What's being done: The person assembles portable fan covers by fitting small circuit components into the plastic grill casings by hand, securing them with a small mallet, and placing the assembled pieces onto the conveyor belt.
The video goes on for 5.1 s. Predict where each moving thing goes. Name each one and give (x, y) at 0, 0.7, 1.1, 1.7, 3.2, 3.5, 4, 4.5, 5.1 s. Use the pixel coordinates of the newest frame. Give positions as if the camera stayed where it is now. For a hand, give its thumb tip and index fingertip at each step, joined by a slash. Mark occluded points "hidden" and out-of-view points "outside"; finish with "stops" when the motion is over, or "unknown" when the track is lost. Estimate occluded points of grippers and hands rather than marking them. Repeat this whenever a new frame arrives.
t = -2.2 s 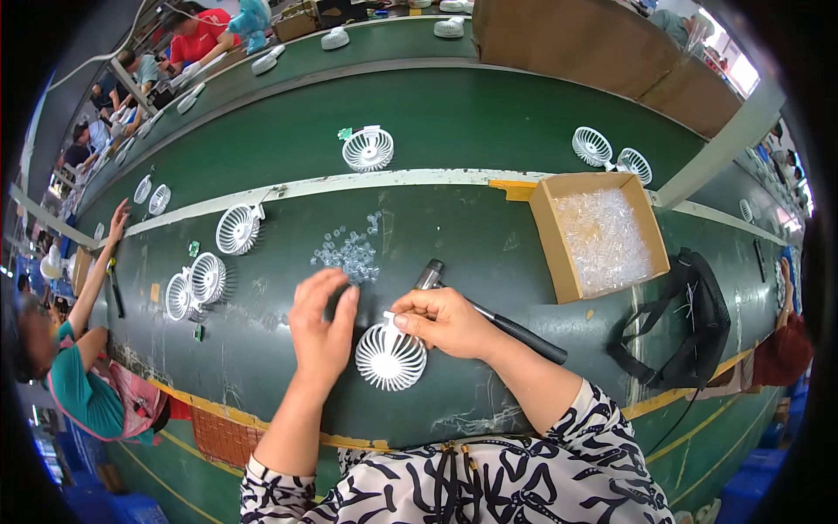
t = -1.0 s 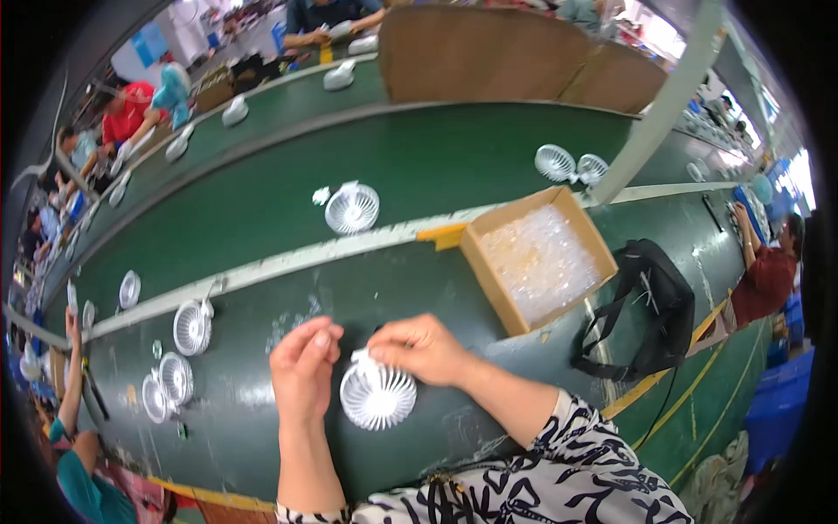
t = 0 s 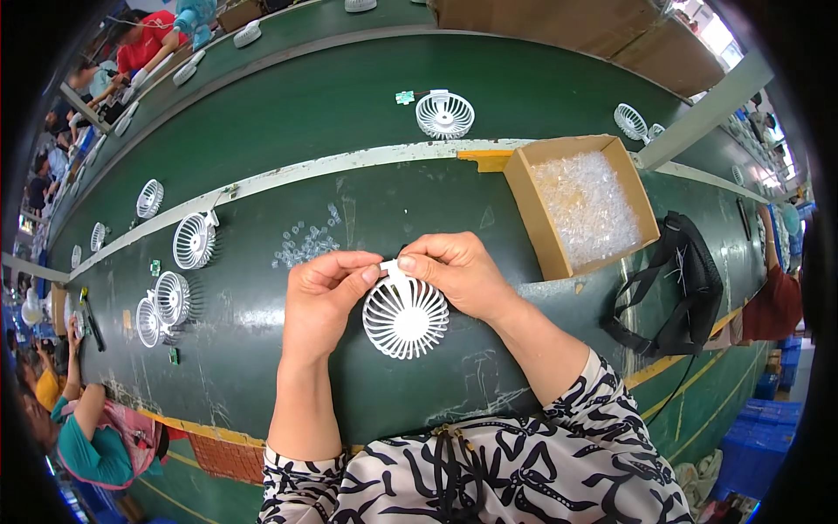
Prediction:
white fan grill cover: (405, 316) (400, 316) (390, 317) (390, 316) (418, 124) stops
white fan grill cover: (149, 199) (149, 199) (149, 199) (149, 199) (237, 158) (236, 154) (218, 156) (336, 368) (328, 364)
left hand: (374, 271)/(377, 258) (388, 265)/(396, 270) (380, 262)/(389, 269) (386, 261)/(392, 267) (230, 167)/(232, 159) (227, 182)/(233, 172) (237, 168)/(226, 132) (342, 380)/(335, 361) (364, 386)/(350, 367)
right hand: (400, 263)/(394, 270) (402, 267)/(400, 267) (405, 269)/(402, 268) (406, 267)/(403, 265) (404, 251)/(400, 234) (403, 258)/(395, 239) (387, 292)/(384, 278) (399, 270)/(394, 263) (379, 385)/(391, 374)

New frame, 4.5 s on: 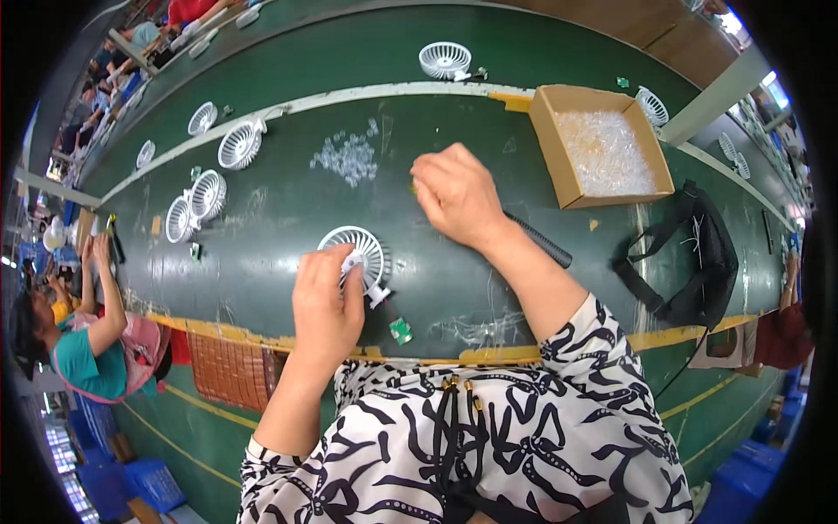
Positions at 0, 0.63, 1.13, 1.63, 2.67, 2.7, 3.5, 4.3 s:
white fan grill cover: (351, 258) (334, 263) (328, 247) (329, 239) (360, 308) (363, 308) (352, 247) (347, 258)
small mallet with yellow tip and black handle: (508, 217) (508, 217) (508, 217) (508, 217) (508, 217) (508, 217) (436, 227) (468, 221)
left hand: (354, 275)/(351, 251) (375, 293)/(365, 267) (368, 281)/(353, 246) (367, 277)/(356, 246) (364, 260)/(377, 268) (368, 261)/(380, 269) (396, 277)/(338, 222) (399, 290)/(340, 227)
right hand: (424, 184)/(420, 175) (389, 291)/(402, 285) (383, 286)/(381, 288) (387, 284)/(384, 282) (407, 272)/(405, 266) (407, 272)/(406, 266) (429, 237)/(435, 218) (440, 224)/(442, 202)

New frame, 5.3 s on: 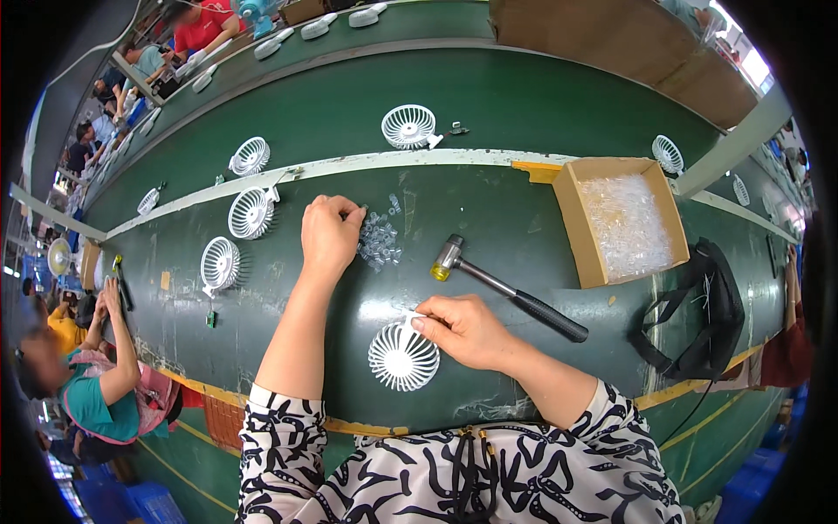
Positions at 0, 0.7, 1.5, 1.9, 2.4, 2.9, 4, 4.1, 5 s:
white fan grill cover: (403, 355) (417, 347) (422, 362) (433, 362) (411, 360) (285, 158) (438, 105) stops
white fan grill cover: (250, 156) (250, 156) (250, 156) (250, 156) (250, 156) (250, 156) (318, 207) (347, 299) (369, 350)
left hand: (358, 212)/(350, 212) (379, 315)/(382, 303) (389, 334)/(393, 320) (412, 333)/(416, 324) (398, 317)/(408, 319) (294, 145)/(281, 138) (364, 230)/(341, 253) (386, 303)/(367, 318) (405, 362)/(395, 337)
right hand: (416, 324)/(419, 319) (418, 317)/(415, 315) (414, 324)/(410, 330) (420, 330)/(422, 334) (425, 322)/(428, 318) (424, 317)/(422, 305) (430, 314)/(426, 305) (433, 314)/(428, 306) (416, 358)/(423, 343)

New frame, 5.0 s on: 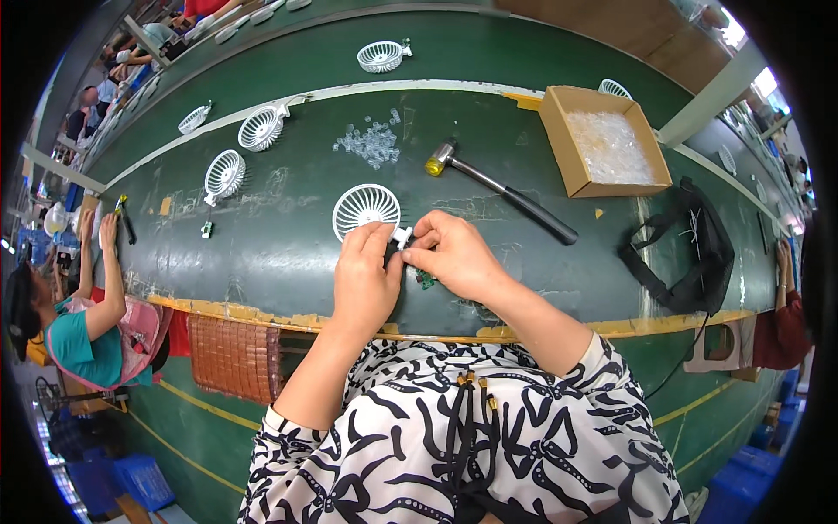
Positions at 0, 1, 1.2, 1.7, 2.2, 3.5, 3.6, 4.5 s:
white fan grill cover: (367, 215) (380, 238) (390, 272) (409, 275) (389, 237) (417, 229) (412, 233) (420, 224)
left hand: (399, 257)/(391, 227) (398, 229)/(399, 217) (397, 231)/(403, 234) (378, 238)/(384, 238) (386, 189)/(381, 191) (460, 254)/(405, 189) (455, 256)/(400, 192) (447, 261)/(406, 196)
right hand: (410, 251)/(417, 240) (423, 232)/(420, 229) (428, 236)/(425, 230) (414, 244)/(422, 248) (468, 192)/(474, 186) (501, 192)/(497, 172) (472, 191)/(468, 180) (445, 207)/(438, 218)

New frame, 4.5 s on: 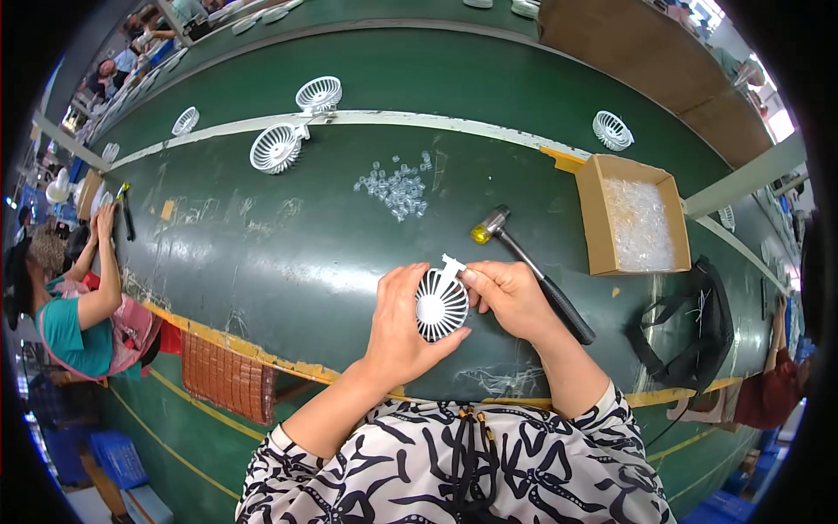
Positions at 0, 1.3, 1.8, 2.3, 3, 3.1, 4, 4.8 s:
white fan grill cover: (440, 304) (462, 300) (498, 328) (497, 322) (470, 327) (465, 328) (426, 339) (345, 158)
left hand: (459, 331)/(427, 265) (377, 243)/(377, 235) (420, 278)/(429, 269) (425, 281)/(432, 271) (454, 276)/(459, 269) (450, 281)/(455, 277) (442, 279)/(446, 291) (359, 145)/(345, 162)
right hand: (466, 276)/(455, 284) (462, 273)/(455, 275) (454, 283)/(443, 290) (454, 280)/(445, 287) (472, 277)/(465, 283) (469, 279)/(463, 284) (456, 291)/(457, 291) (397, 263)/(399, 261)

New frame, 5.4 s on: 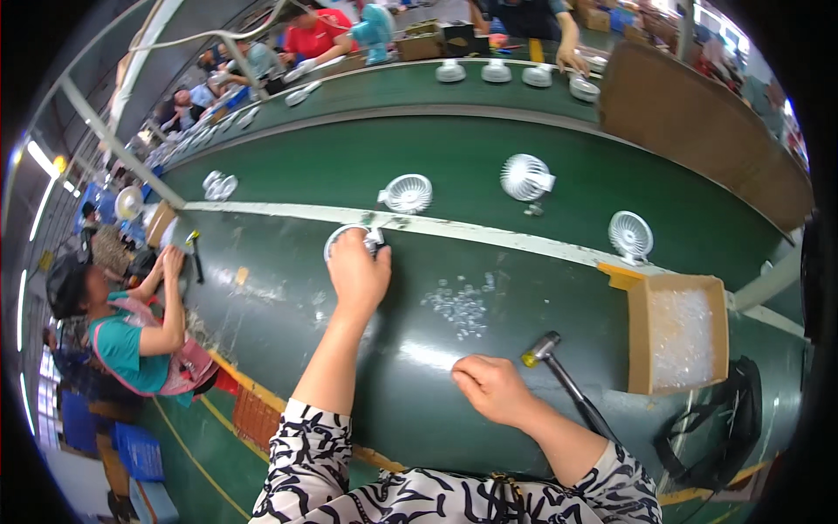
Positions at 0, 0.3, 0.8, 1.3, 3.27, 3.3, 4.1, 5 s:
white fan grill cover: (348, 245) (354, 250) (417, 371) (418, 385) (434, 435) (433, 436) (464, 456) (448, 397)
small mallet with yellow tip and black handle: (572, 388) (572, 388) (572, 388) (572, 388) (572, 388) (572, 388) (572, 388) (542, 384)
left hand: (382, 248)/(364, 236) (374, 261)/(369, 258) (437, 414)/(432, 397) (448, 421)/(437, 402) (437, 428)/(436, 414) (439, 429)/(437, 415) (481, 408)/(485, 419) (468, 417)/(426, 365)
right hand: (456, 377)/(456, 373) (464, 377)/(466, 376) (483, 349)/(479, 354) (464, 412)/(465, 394) (456, 440)/(454, 433) (457, 440)/(456, 433) (494, 429)/(501, 426) (529, 391)/(541, 378)

